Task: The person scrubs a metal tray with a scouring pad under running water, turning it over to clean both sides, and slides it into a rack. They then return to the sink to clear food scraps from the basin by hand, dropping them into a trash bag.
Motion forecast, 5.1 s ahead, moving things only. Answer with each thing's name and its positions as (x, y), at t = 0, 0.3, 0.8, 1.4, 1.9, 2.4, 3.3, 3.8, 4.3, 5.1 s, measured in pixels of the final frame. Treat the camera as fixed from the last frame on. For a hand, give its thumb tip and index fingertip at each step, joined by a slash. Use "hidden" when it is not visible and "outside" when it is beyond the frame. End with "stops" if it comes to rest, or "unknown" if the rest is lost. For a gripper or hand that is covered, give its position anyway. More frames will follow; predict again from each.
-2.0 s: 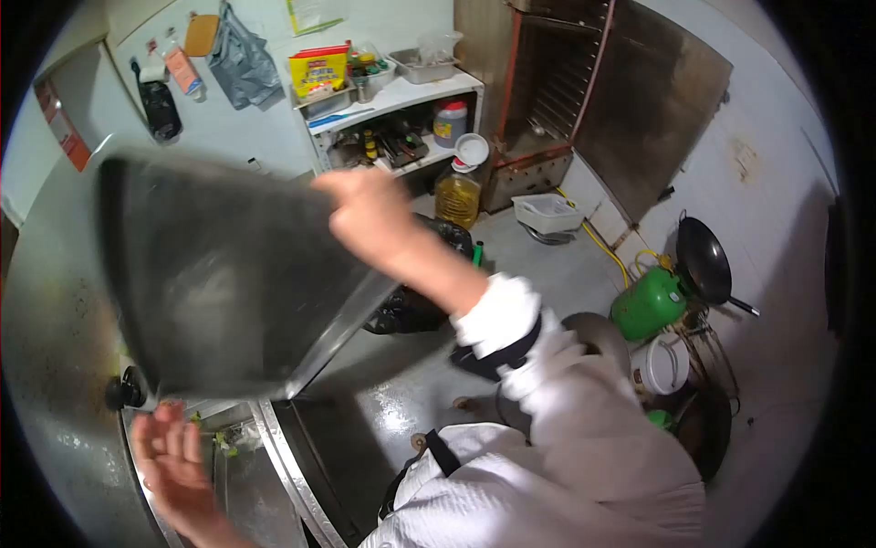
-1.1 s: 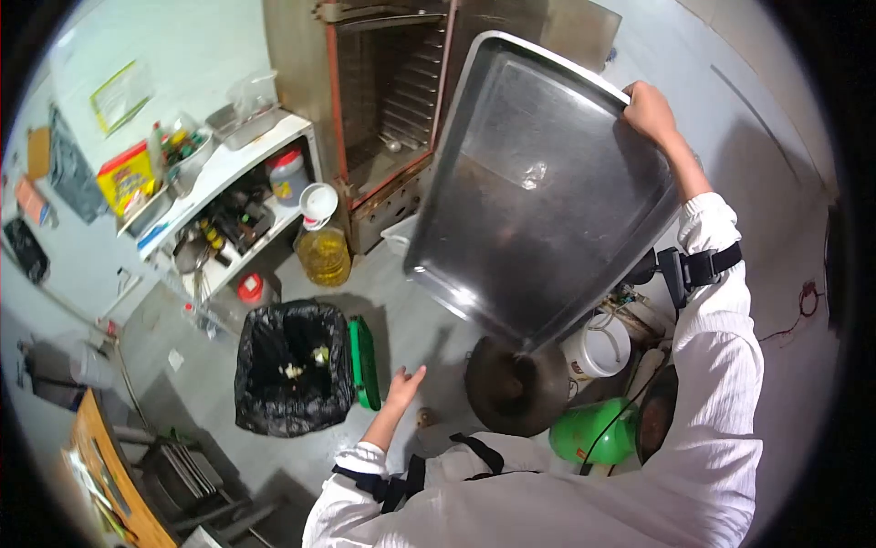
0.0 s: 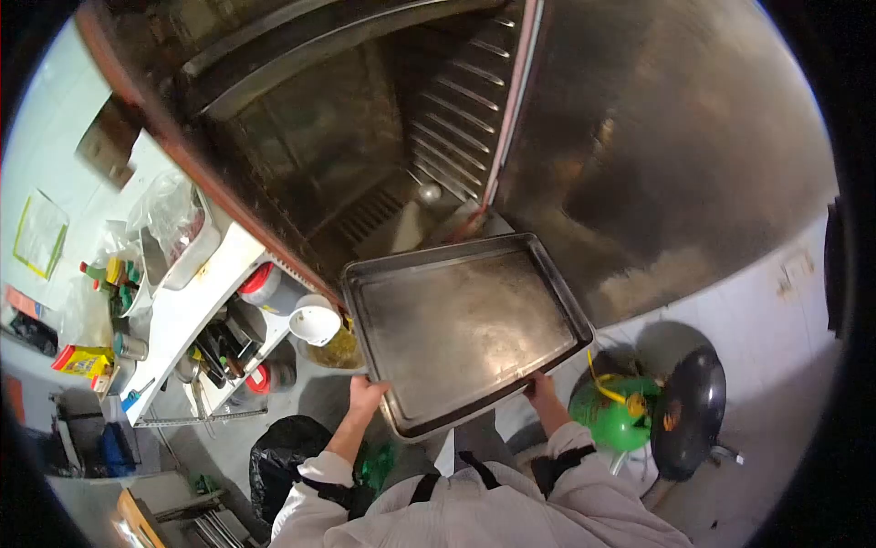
dark metal baking tray: (463, 329) (457, 251) (427, 221) (376, 197) (379, 212) hidden hidden hidden hidden hidden
left hand: (387, 385)/(386, 386) (388, 342)/(381, 342) (375, 299)/(370, 307) (398, 497)/(399, 499) outside outside unknown
right hand: (528, 373)/(532, 372) (521, 293)/(523, 289) (489, 250)/(492, 248) (431, 220)/(436, 220) (479, 359)/(484, 359) (333, 499)/(341, 492) outside outside outside outside

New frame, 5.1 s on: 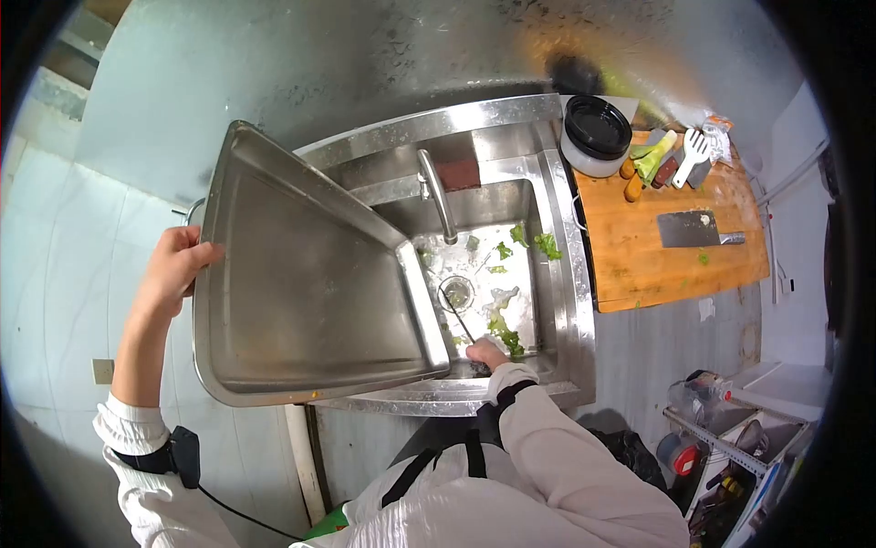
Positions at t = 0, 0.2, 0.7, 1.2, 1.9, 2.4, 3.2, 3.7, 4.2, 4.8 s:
shiny stainless steel tray: (312, 281) (318, 282) (379, 293) (359, 287) (277, 320) (349, 347) (451, 300) (451, 298) (459, 287) (458, 288)
steel wool scouring pad: (479, 367) (494, 347) (532, 270) (517, 334) (458, 360) (566, 343) (621, 342) (595, 246) (604, 332) (599, 334)
left hand: (216, 248)/(217, 255) (222, 252)/(221, 258) (307, 309)/(304, 312) (294, 320)/(282, 318) (165, 377)/(152, 375) (223, 386)/(222, 370) (340, 349)/(331, 348) (351, 271)/(335, 261) (420, 200)/(413, 195) (422, 184)/(417, 191)
right hand: (469, 352)/(476, 351) (488, 328)/(490, 328) (525, 258)/(522, 253) (500, 320)/(511, 302) (440, 353)/(441, 345) (546, 347)/(563, 345) (612, 339)/(626, 337) (579, 241)/(592, 245) (591, 333)/(604, 332) (586, 333)/(598, 329)

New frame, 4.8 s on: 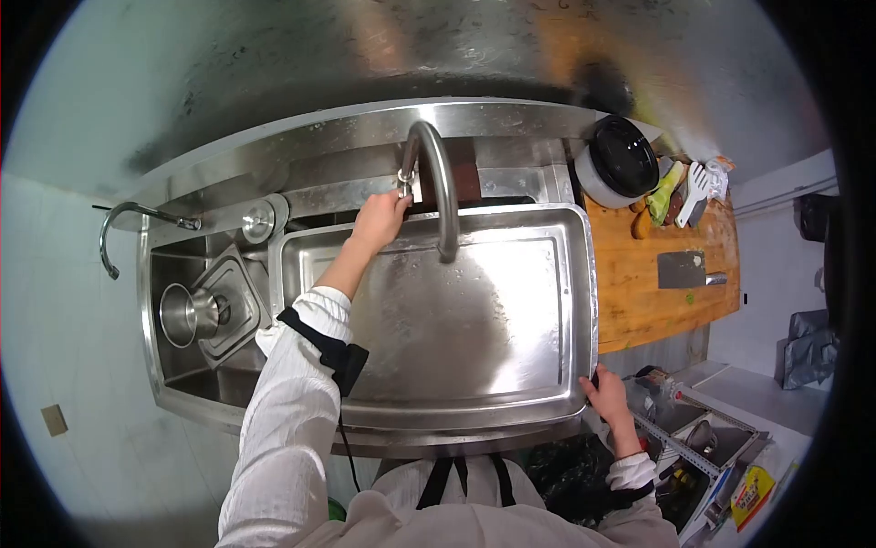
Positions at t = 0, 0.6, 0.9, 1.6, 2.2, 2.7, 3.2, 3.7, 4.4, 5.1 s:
shiny stainless steel tray: (438, 318) (440, 320) (430, 325) (436, 318) (436, 318) (420, 324) stops
steel wool scouring pad: (595, 381) (595, 380) (594, 378) (622, 389) (368, 340) (331, 283) (301, 275) (302, 262) (289, 260) (307, 407)
left hand: (409, 198)/(400, 206) (303, 250)/(293, 250) (280, 330)/(260, 321) (401, 220)/(399, 206) (291, 296)/(287, 292) (287, 360)/(273, 346) (292, 359)/(280, 339) (289, 358)/(282, 338) (294, 360)/(282, 338) (299, 357)/(285, 340)
right hand: (583, 380)/(594, 374) (582, 382)/(595, 376) (582, 384)/(596, 376) (604, 385)/(622, 374) (387, 347)/(364, 332) (331, 299)/(328, 277) (319, 277)/(312, 262) (300, 266)/(306, 261) (292, 273)/(290, 251) (313, 404)/(303, 395)

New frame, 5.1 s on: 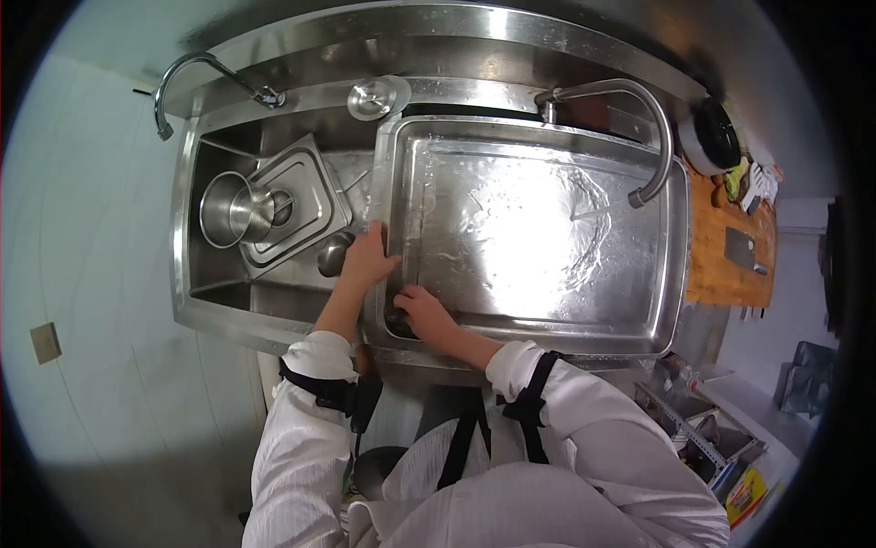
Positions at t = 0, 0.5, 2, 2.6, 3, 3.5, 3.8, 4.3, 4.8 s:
steel wool scouring pad: (398, 319) (542, 316) (428, 284) (432, 141) (468, 106) (471, 134) (466, 144) (625, 249) (668, 197)
right hand: (405, 317)/(396, 303) (553, 331)/(544, 327) (435, 292)/(426, 279) (438, 153)/(440, 134) (467, 111)/(466, 108) (455, 139)/(473, 122) (464, 139)/(467, 139) (605, 274)/(630, 241) (654, 212)/(674, 188)

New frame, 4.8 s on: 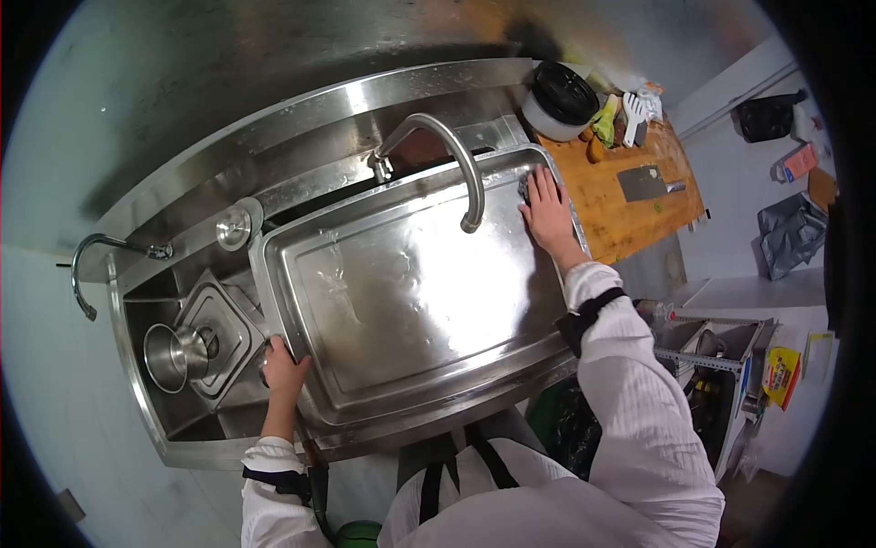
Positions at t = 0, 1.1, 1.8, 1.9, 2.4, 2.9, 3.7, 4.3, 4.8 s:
steel wool scouring pad: (530, 188) (395, 314) (360, 218) (412, 198) (489, 209) (504, 205) (405, 264) (295, 312) (446, 303)
left hand: (306, 361)/(280, 342) (307, 357)/(280, 343) (306, 358)/(279, 342) (306, 359)/(280, 344) (336, 259)/(309, 252) (383, 175)/(383, 170) (350, 352)/(329, 322) (304, 371)/(284, 355) (305, 364)/(285, 353)
right hand: (521, 209)/(531, 176) (415, 340)/(389, 312) (365, 226)/(343, 212) (415, 208)/(399, 191) (500, 222)/(487, 199) (500, 227)/(505, 190) (400, 292)/(392, 256) (310, 328)/(291, 302) (458, 337)/(436, 304)

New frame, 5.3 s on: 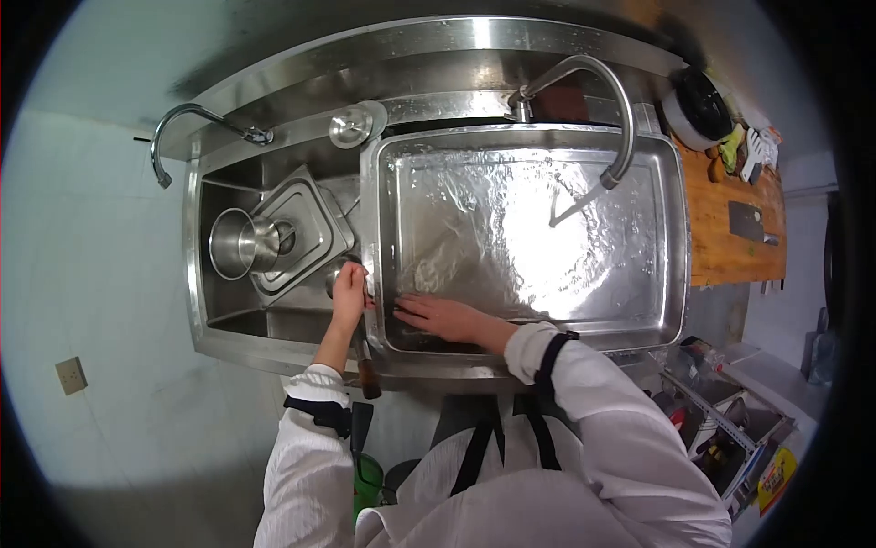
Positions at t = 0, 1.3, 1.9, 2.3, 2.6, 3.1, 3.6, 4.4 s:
steel wool scouring pad: (408, 314) (585, 207) (649, 203) (690, 146) (645, 121) (545, 120) (430, 154) (694, 241)
left hand: (362, 269)/(366, 276) (435, 176)/(419, 137) (547, 119)/(541, 114) (472, 154)/(453, 116) (407, 270)/(390, 220) (394, 261)/(383, 223) (390, 262)/(378, 222) (389, 262)/(368, 251)
right hand: (424, 326)/(398, 310) (578, 229)/(578, 198) (647, 221)/(652, 193) (685, 164)/(695, 135) (638, 135)/(646, 111) (532, 121)/(544, 115) (428, 170)/(422, 156) (682, 251)/(696, 236)

